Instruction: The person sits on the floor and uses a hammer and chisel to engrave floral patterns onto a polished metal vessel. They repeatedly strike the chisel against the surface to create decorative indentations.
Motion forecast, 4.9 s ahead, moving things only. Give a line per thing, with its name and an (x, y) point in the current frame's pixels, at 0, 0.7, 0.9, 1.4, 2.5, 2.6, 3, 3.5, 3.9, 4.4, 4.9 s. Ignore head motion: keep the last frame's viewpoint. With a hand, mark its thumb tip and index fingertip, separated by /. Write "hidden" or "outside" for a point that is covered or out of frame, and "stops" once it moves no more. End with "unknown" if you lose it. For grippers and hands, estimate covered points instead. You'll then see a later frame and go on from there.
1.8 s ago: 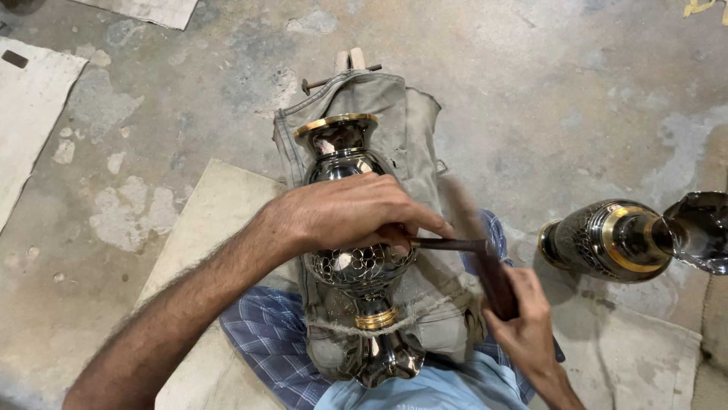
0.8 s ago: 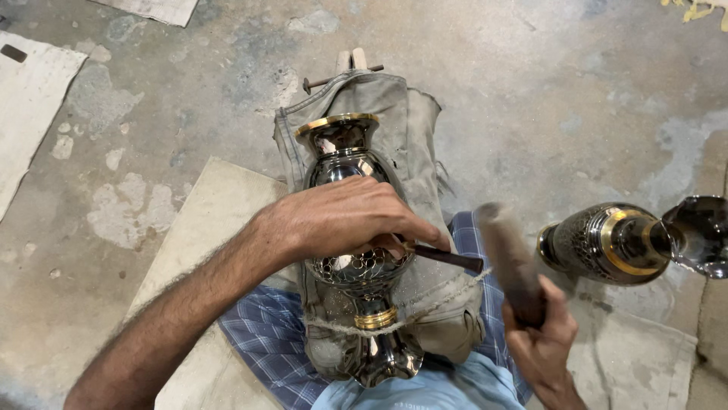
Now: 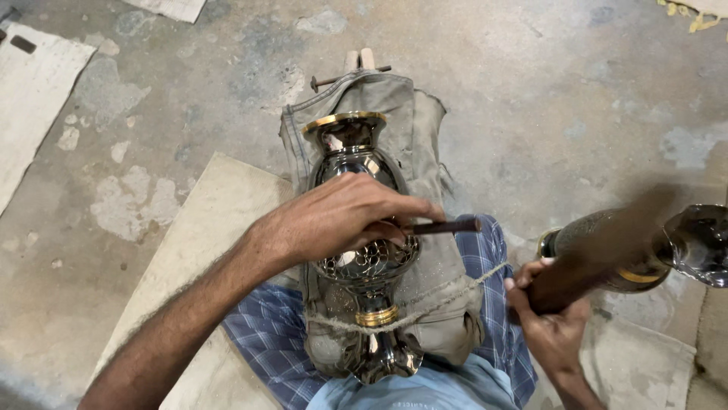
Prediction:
dark metal chisel: (441, 228) (420, 186) (402, 171) (398, 173) (441, 228) (443, 242) (438, 206) (453, 237) (451, 246) stops
wooden mallet stick: (597, 251) (520, 127) (588, 100) (510, 128) (595, 245) (564, 267) (534, 239) (508, 231) (521, 262) (522, 262) (539, 263)
left hand: (399, 240)/(440, 219) (393, 223)/(413, 185) (390, 213)/(396, 167) (389, 216)/(391, 174) (403, 243)/(441, 221) (387, 245)/(429, 234) (404, 227)/(434, 202) (411, 242)/(448, 229) (410, 237)/(454, 236) (404, 229)/(452, 234) (395, 232)/(444, 230)
right hand: (515, 282)/(540, 271) (541, 200)/(560, 152) (547, 172)/(563, 135) (539, 183)/(511, 119) (549, 241)/(581, 229) (536, 265)/(542, 249) (525, 281)/(545, 246) (495, 291)/(517, 247) (512, 296)/(529, 269) (507, 296)/(528, 274) (506, 288)/(535, 269)

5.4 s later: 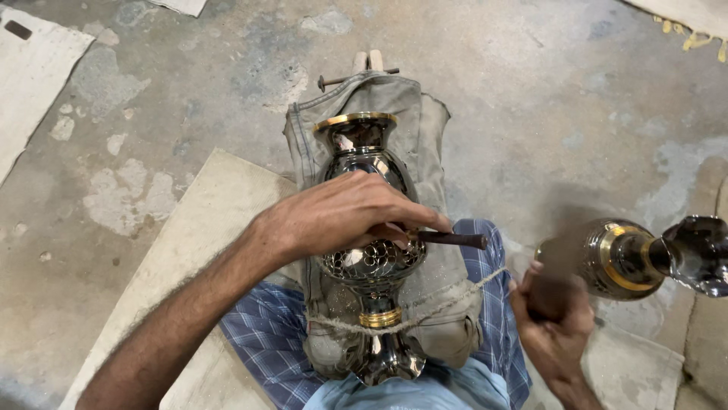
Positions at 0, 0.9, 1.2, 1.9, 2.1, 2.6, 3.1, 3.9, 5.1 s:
dark metal chisel: (449, 238) (427, 190) (413, 180) (364, 173) (379, 174) (427, 197) (443, 246) (446, 209) (440, 206)
wooden mallet stick: (560, 256) (609, 143) (558, 137) (464, 49) (439, 95) (586, 144) (638, 305) (496, 227) (537, 198)
left hand: (394, 234)/(444, 225) (399, 224)/(419, 185) (395, 221)/(405, 178) (379, 213)/(358, 169) (384, 217)/(373, 170) (396, 231)/(417, 191) (387, 248)/(436, 229) (404, 235)/(445, 201) (398, 230)/(434, 196)
right hand: (515, 289)/(540, 271) (544, 240)/(573, 180) (546, 210)/(564, 153) (502, 111)/(487, 31) (529, 137)/(488, 80) (549, 198)/(573, 161) (550, 258)/(587, 251) (525, 277)/(533, 230) (566, 235)/(590, 203)

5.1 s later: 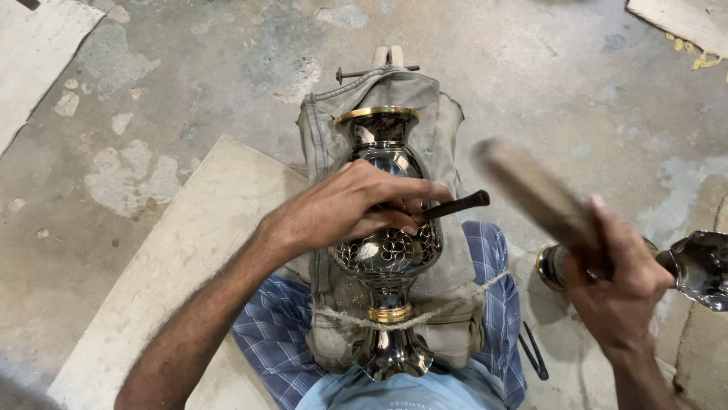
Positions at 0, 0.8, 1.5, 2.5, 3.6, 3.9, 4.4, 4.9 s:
dark metal chisel: (454, 206) (446, 193) (395, 165) (361, 173) (439, 198) (455, 220) (428, 173) (444, 188)
wooden mallet stick: (546, 205) (636, 156) (491, 112) (401, 96) (561, 168) (530, 200) (561, 172) (580, 156)
left hand: (409, 228)/(449, 197) (406, 221)/(433, 185) (398, 210)/(393, 162) (380, 209)/(358, 167) (411, 228)/(435, 190) (410, 234)/(446, 210) (407, 211)/(424, 165) (410, 221)/(437, 180)
right hand: (572, 243)/(600, 213) (568, 217)/(592, 187) (577, 139)/(548, 92) (498, 92)/(430, 54) (568, 216)/(568, 174) (576, 226)/(588, 196) (565, 241)/(596, 191) (583, 229)/(604, 187)

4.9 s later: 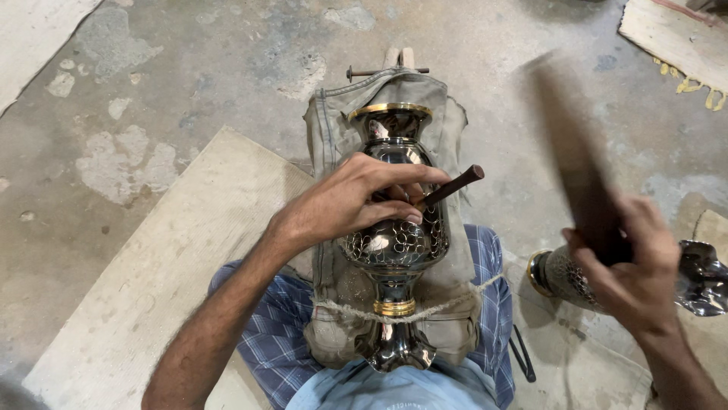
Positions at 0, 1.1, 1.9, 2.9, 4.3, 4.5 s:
dark metal chisel: (449, 188) (427, 171) (406, 165) (356, 178) (376, 178) (396, 184)
wooden mallet stick: (577, 165) (509, 147) (482, 105) (407, 104) (440, 55) (469, 84)
left hand: (415, 219)/(443, 180) (409, 212)/(421, 167) (405, 206)/(398, 158) (387, 207)/(356, 175) (394, 217)/(372, 178) (398, 220)/(390, 175)
right hand: (576, 235)/(598, 196) (576, 197)/(562, 147) (571, 138)/(534, 92) (511, 77)/(439, 54) (523, 111)/(487, 36) (537, 137)/(511, 71)

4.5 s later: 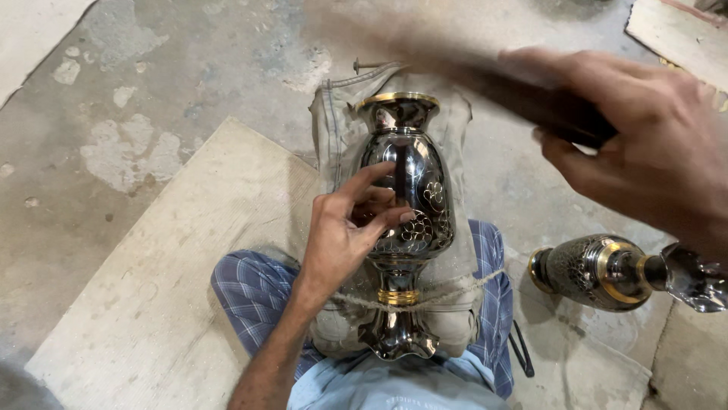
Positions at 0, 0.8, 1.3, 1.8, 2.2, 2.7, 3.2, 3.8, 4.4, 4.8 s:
dark metal chisel: (402, 175) (438, 186) (462, 219) (412, 172) (425, 163) (421, 163) (414, 159) (400, 160) (382, 165) (372, 167)
wooden mallet stick: (478, 74) (556, 120) (661, 227) (580, 189) (526, 188) (538, 130) (501, 101) (519, 51) (438, 68) (407, 36)
left hand: (403, 212)/(395, 167) (412, 220)/(428, 182) (414, 235)/(456, 212) (404, 202)/(419, 161) (410, 205)/(421, 155) (407, 204)/(417, 156) (409, 202)/(410, 152) (403, 200)/(395, 148) (396, 200)/(377, 155) (397, 204)/(373, 161)
right hand: (544, 129)/(520, 61) (583, 181)/(589, 123) (587, 231)/(611, 204) (583, 235)/(604, 196) (579, 239)/(570, 189) (611, 175)/(594, 114) (590, 143)/(566, 92) (561, 122)/(555, 82) (570, 97)/(500, 23) (539, 80)/outside

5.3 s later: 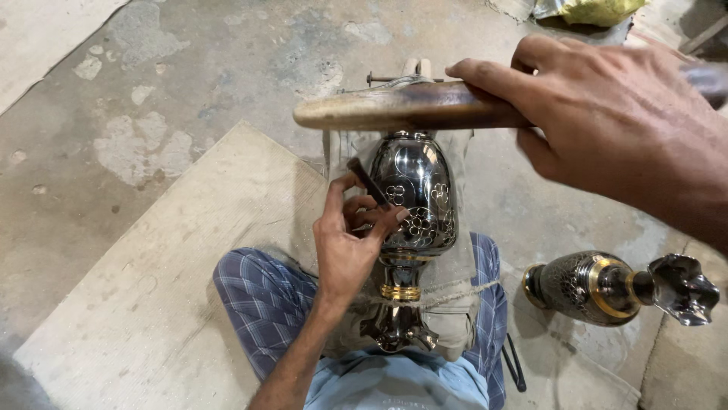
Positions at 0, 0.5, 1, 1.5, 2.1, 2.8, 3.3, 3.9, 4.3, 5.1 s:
dark metal chisel: (370, 184) (370, 188) (391, 182) (404, 185) (448, 204) (451, 238) (462, 252) (400, 178) (393, 180) (382, 181)
wooden mallet stick: (438, 107) (447, 117) (442, 114) (492, 128) (540, 180) (533, 241) (540, 251) (515, 151) (494, 75) (451, 131)
left hand: (399, 212)/(371, 179) (395, 213)/(366, 180) (408, 213)/(391, 173) (404, 214)/(399, 170) (415, 235)/(442, 198) (419, 244)/(452, 232) (418, 241)/(454, 241) (402, 216)/(397, 168) (398, 215)/(388, 171) (396, 213)/(381, 175)
right hand: (526, 111)/(478, 68) (518, 106)/(457, 95) (543, 130)/(497, 79) (569, 166)/(530, 123) (575, 219)/(584, 173) (576, 254)/(592, 230) (579, 253)/(590, 234) (584, 198)/(564, 149) (567, 130)/(546, 58) (537, 137)/(488, 104)

